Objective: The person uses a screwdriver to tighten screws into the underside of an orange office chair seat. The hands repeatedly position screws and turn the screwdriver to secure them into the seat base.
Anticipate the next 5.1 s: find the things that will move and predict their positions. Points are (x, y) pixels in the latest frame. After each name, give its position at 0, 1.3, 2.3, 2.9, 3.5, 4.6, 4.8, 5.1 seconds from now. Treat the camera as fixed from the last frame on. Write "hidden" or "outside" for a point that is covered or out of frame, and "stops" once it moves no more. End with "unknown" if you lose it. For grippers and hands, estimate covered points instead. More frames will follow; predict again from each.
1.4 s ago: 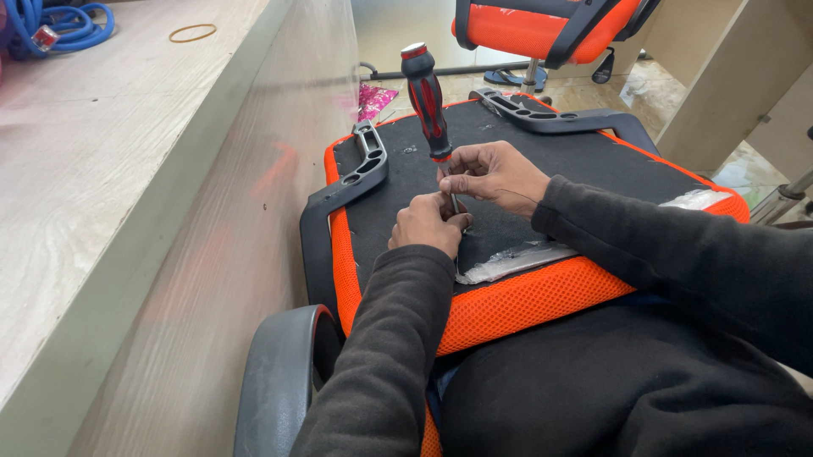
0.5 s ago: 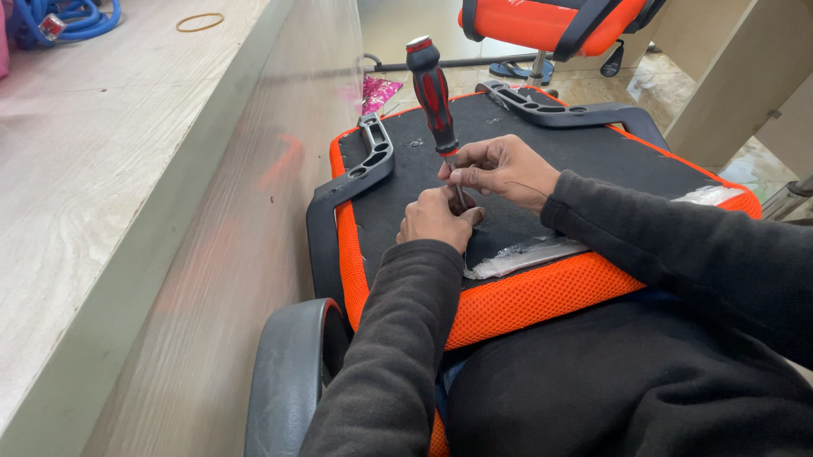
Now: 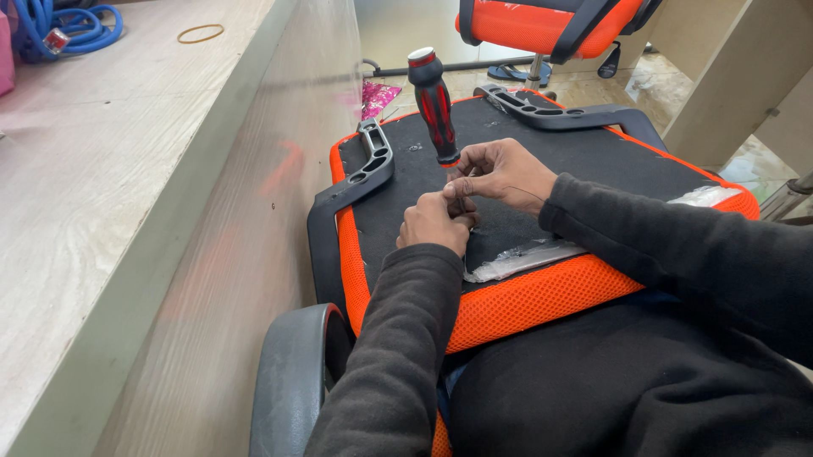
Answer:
red and black screwdriver: (441, 129) (438, 126) (447, 128) (460, 131) (453, 128) (447, 129) stops

